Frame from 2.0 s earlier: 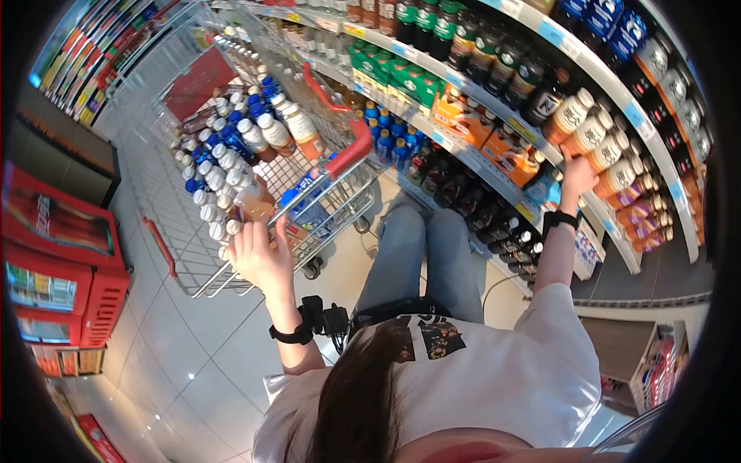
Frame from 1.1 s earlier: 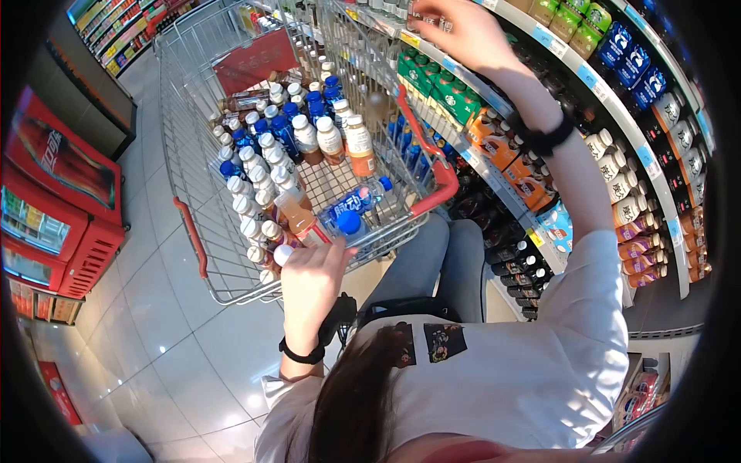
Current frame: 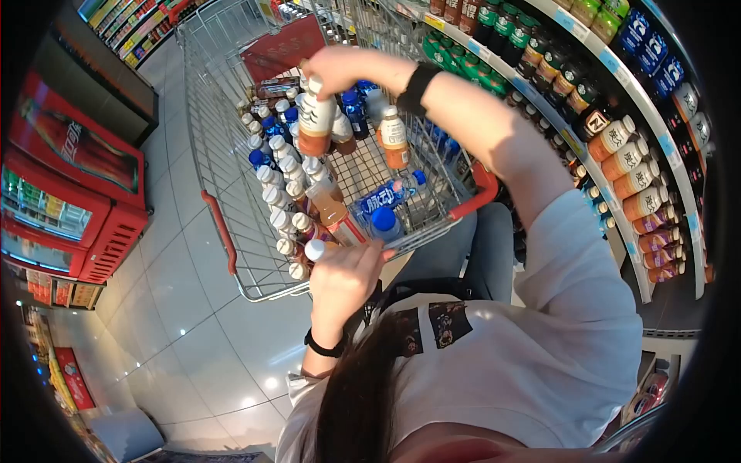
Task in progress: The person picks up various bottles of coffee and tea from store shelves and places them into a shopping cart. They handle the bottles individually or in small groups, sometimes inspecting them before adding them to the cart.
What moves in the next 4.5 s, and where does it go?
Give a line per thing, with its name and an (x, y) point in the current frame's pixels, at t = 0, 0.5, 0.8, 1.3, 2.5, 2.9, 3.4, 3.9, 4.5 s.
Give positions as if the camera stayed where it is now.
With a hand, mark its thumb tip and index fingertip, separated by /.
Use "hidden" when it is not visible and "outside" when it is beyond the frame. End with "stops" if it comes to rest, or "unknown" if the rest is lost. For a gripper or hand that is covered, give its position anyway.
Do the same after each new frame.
white and orange coffee bottle: (315, 119) (597, 72) (636, 145) (622, 157) (619, 140) (617, 136) hidden hidden (616, 125)
left hand: (387, 254)/(376, 245) (385, 244)/(377, 238) (386, 243)/(382, 236) (387, 238)/(381, 232) (385, 238)/(383, 233) (388, 239)/(383, 232) (390, 242)/(382, 232) (387, 250)/(378, 238) (384, 261)/(371, 247)
right hand: (323, 100)/(314, 80) (623, 38)/(609, 5) (655, 134)/(650, 113) (641, 153)/(638, 134) (637, 131)/(632, 115) (633, 126)/(631, 112) (623, 149)/(626, 122) (412, 96)/(399, 86) (392, 130)/(392, 124)

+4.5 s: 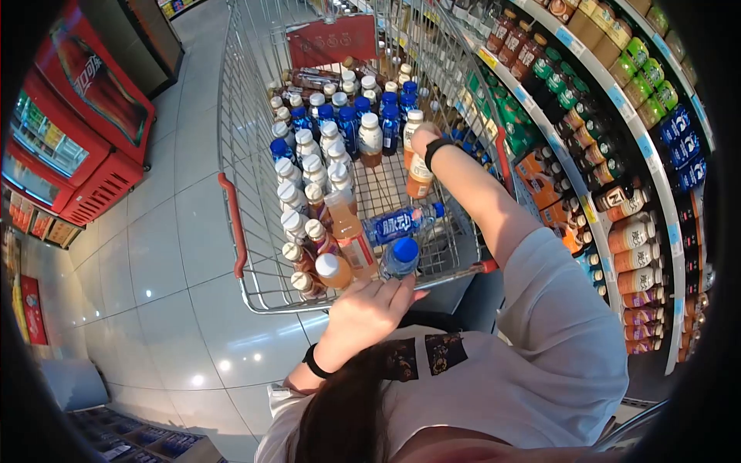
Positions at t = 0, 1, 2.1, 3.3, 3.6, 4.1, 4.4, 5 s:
white and orange coffee bottle: (420, 171) (623, 148) (623, 221) (613, 206) (619, 207) (628, 209) stops
white and orange coffee bottle: (370, 139) (370, 139) (370, 139) (370, 139) (370, 139) (370, 146) (376, 152) (536, 99)
left hand: (412, 297)/(405, 282) (414, 282)/(410, 273) (419, 270)/(418, 260) (422, 280)/(410, 272) (418, 283)/(410, 275) (413, 298)/(402, 281) (413, 301)/(403, 287) (413, 287)/(412, 278)
right hand: (425, 157)/(425, 150) (652, 97)/(636, 103) (640, 206)/(646, 221) (618, 179)/(627, 164) (494, 96)/(472, 72) (359, 135)/(363, 122) (366, 134)/(366, 133) (571, 78)/(567, 55)

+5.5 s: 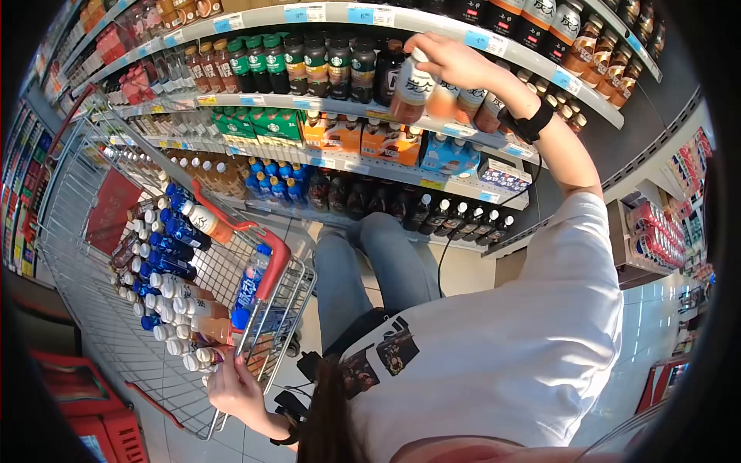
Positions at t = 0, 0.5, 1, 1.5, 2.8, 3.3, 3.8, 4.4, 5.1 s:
right hand: (419, 65)/(410, 49) (423, 62)/(414, 49) (419, 62)/(415, 48) (418, 37)/(424, 29) (387, 54)/(391, 45) (412, 56)/(429, 50) (410, 58)/(422, 41) (138, 275)/(118, 272) (187, 302)/(181, 302)

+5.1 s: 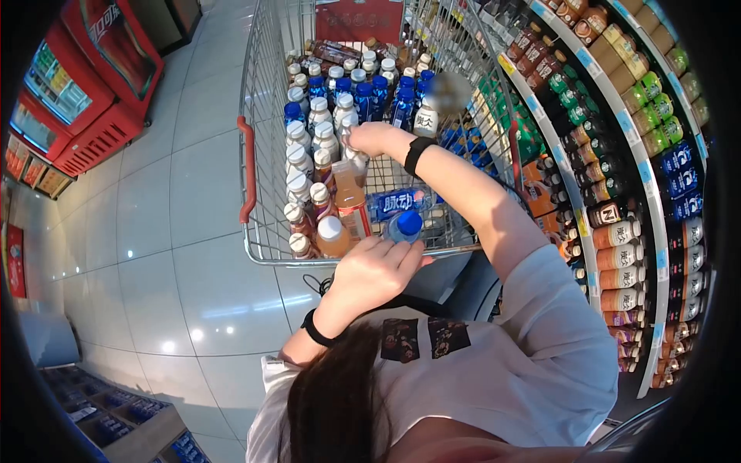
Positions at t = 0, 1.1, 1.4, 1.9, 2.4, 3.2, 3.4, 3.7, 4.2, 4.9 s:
white and orange coffee bottle: (354, 159) (626, 265) (621, 289) (619, 282) stops
right hand: (359, 147)/(352, 140) (646, 254)/(650, 251) (639, 280)/(641, 282) (635, 273)/(639, 275) (637, 271)/(643, 273) (635, 270)/(636, 285) (633, 270)/(637, 283) (621, 242)/(625, 243) (415, 114)/(410, 93) (298, 191)/(283, 176)

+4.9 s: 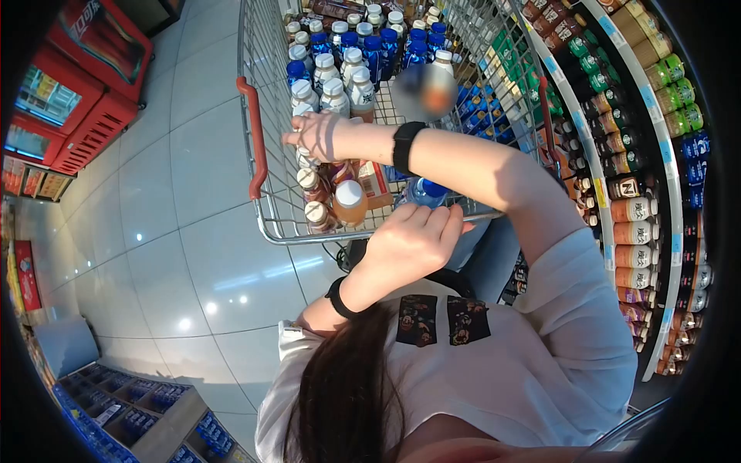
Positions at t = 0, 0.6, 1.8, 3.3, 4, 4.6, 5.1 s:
white and orange coffee bottle: (308, 152) (366, 114) (640, 292) (637, 277) (642, 274) (653, 269) (653, 269)
right hand: (308, 155)/(291, 139) (343, 93)/(347, 52) (648, 288)/(650, 288) (647, 276)/(657, 274) (626, 243)/(625, 233) (448, 51)/(445, 44) (435, 66)/(447, 54)

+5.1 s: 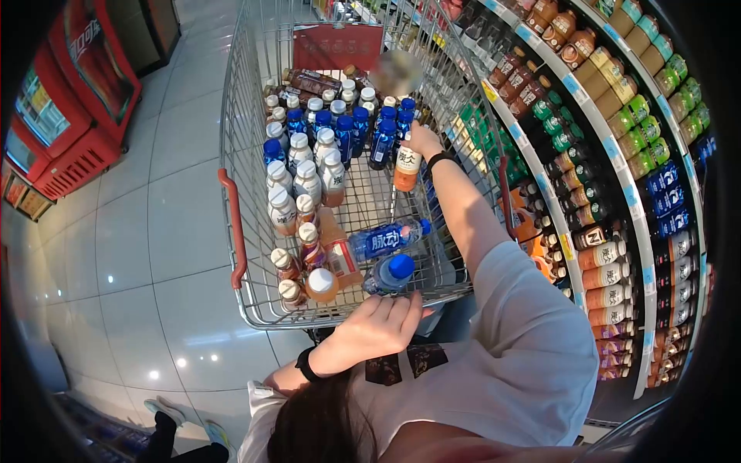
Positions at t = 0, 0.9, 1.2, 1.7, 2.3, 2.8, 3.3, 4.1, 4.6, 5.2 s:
white and orange coffee bottle: (408, 163) (635, 231) (620, 309) (609, 326) (608, 321) (611, 316) (612, 313) (607, 317) (613, 318) (633, 322)
left hand: (418, 310)/(407, 295) (423, 307)/(421, 296) (416, 303)/(413, 289) (410, 298)/(409, 286) (408, 298)/(404, 286) (401, 297)/(394, 285) (397, 296)/(390, 286) (408, 303)/(406, 290) (433, 307)/(424, 295) (446, 308)/(442, 293)
right hand: (403, 144)/(414, 131) (645, 190)/(641, 175) (630, 304)/(637, 295) (621, 322)/(625, 322) (622, 317)/(626, 315) (624, 308)/(630, 305) (623, 306)/(628, 303) (620, 317)/(631, 306) (565, 208)/(563, 172) (299, 192)/(302, 163)

